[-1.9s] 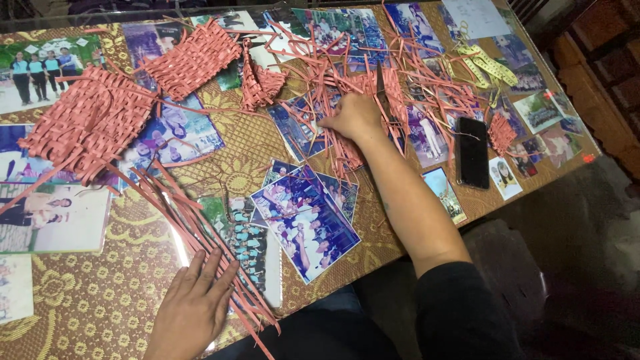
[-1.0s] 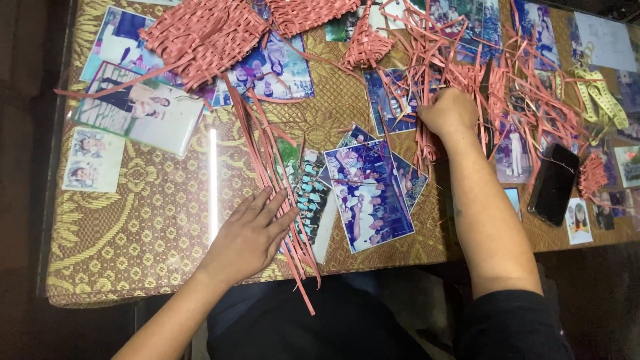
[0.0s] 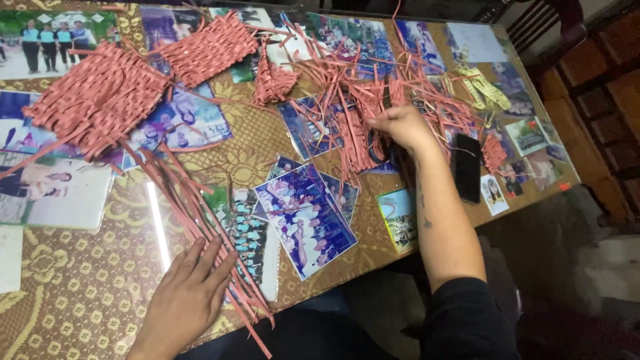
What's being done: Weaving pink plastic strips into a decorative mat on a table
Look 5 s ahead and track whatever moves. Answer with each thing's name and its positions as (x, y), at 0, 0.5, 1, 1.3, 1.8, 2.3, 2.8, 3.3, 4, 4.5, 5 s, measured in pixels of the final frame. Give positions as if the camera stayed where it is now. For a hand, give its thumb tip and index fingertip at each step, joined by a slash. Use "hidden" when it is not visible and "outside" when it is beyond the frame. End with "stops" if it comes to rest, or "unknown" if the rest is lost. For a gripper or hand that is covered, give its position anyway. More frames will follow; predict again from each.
pink plastic strip: (368, 116) (401, 118) (427, 74) (405, 103) (487, 67) (408, 118) (346, 149) (360, 144) (255, 189) (216, 196) (214, 202)
left hand: (227, 285)/(236, 253) (229, 285)/(236, 252) (228, 284)/(236, 252) (229, 284)/(236, 250) (229, 282)/(236, 248) (231, 284)/(238, 250) (227, 284)/(235, 250) (228, 285)/(236, 250) (231, 281)/(237, 252) (244, 280)/(241, 248) (240, 279)/(251, 250)
right hand: (367, 123)/(373, 126) (422, 142)/(423, 150) (524, 74)/(519, 83) (563, 70)/(545, 79) (600, 103)/(585, 91) (474, 114)/(472, 109) (335, 189)/(350, 180) (374, 191)/(374, 180) (284, 258)/(281, 229) (261, 265)/(256, 244) (263, 269)/(251, 248)

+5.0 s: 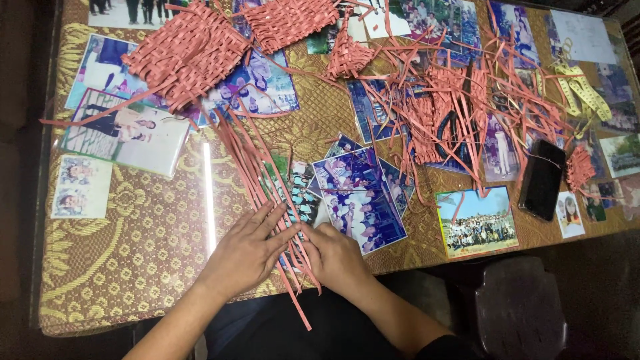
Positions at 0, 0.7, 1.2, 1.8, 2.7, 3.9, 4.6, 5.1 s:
pink plastic strip: (274, 170) (283, 160) stops
bent pink plastic strip: hidden hidden (432, 118) (553, 99) outside hidden (477, 40) (307, 67)
right hand: (308, 244)/(299, 221) (379, 190)/(376, 179) (427, 143)/(430, 139) (557, 87)/(563, 74) outside (335, 137)/(351, 96) (482, 47)/(505, 36) (352, 140)/(354, 148)

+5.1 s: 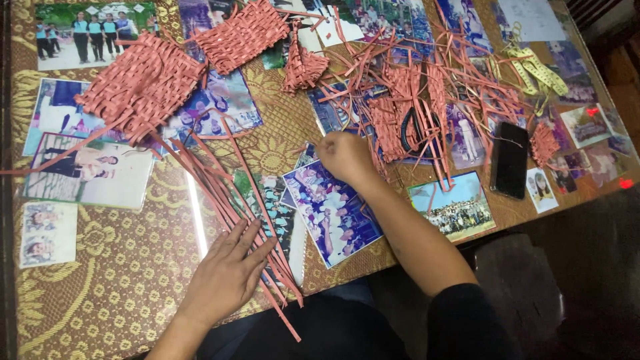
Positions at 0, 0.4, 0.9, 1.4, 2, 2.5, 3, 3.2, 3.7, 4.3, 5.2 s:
bent pink plastic strip: (261, 85) (134, 125) stops
pink plastic strip: hidden hidden (288, 212) (288, 195) (289, 169) (279, 158) (289, 167) (287, 167) (285, 173) (262, 178) (260, 178)
right hand: (319, 146)/(322, 154) (338, 159)/(327, 154) (305, 231)/(292, 218) (306, 219)/(295, 204) (306, 209)/(301, 183) (295, 223)/(290, 197) (305, 231)/(302, 210) (302, 228)/(301, 211) (300, 231)/(299, 217) (286, 245)/(279, 216) (282, 219)/(277, 210)

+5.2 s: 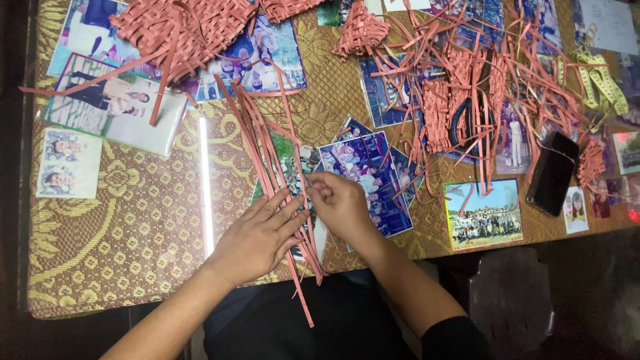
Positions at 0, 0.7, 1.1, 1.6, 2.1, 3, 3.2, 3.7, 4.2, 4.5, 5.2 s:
pink plastic strip: hidden hidden (490, 116) (498, 128) (600, 100) (626, 65) (570, 49) (624, 38) (542, 50) (372, 150) (294, 156)
right hand: (310, 193)/(307, 182) (319, 199)/(307, 178) (486, 131)/(483, 127) (500, 142)/(501, 142) (607, 108)/(608, 107) (610, 58)/(627, 59) (555, 60)/(559, 60) (570, 44)/(581, 45) (546, 47)/(551, 33) (379, 183)/(374, 181) (309, 226)/(303, 205)

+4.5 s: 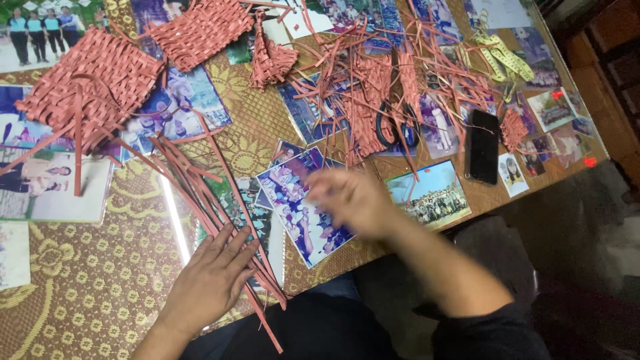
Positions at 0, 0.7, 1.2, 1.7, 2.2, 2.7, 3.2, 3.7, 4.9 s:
pink plastic strip: (295, 168) (233, 189) (231, 193) (220, 195) hidden hidden hidden hidden hidden
right hand: (309, 196)/(305, 195) (263, 252)/(254, 233) (263, 256)/(257, 241) (260, 259)/(254, 251) (286, 303)/(273, 283) (286, 285)/(285, 276) (228, 275)/(213, 224) (239, 268)/(234, 210) (355, 102)/(357, 110)

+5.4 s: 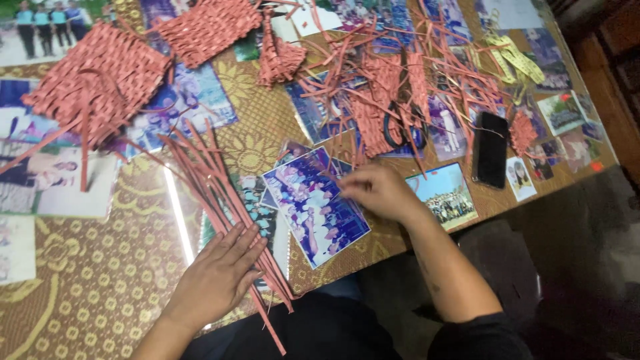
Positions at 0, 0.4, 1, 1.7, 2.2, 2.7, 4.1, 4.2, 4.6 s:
thin pink plastic strip: (335, 178) (280, 213) (294, 196) hidden hidden hidden hidden hidden hidden
short pink plastic strip: hidden hidden hidden hidden (340, 134) (397, 107) (315, 140) (324, 134) (333, 161)
right hand: (342, 194)/(339, 183) (289, 218)/(285, 202) (303, 205)/(303, 199) (335, 167)/(330, 158) (340, 132)/(354, 140) (401, 115)/(405, 111) (332, 116)/(341, 109) (344, 119)/(351, 109) (337, 162)/(348, 158)

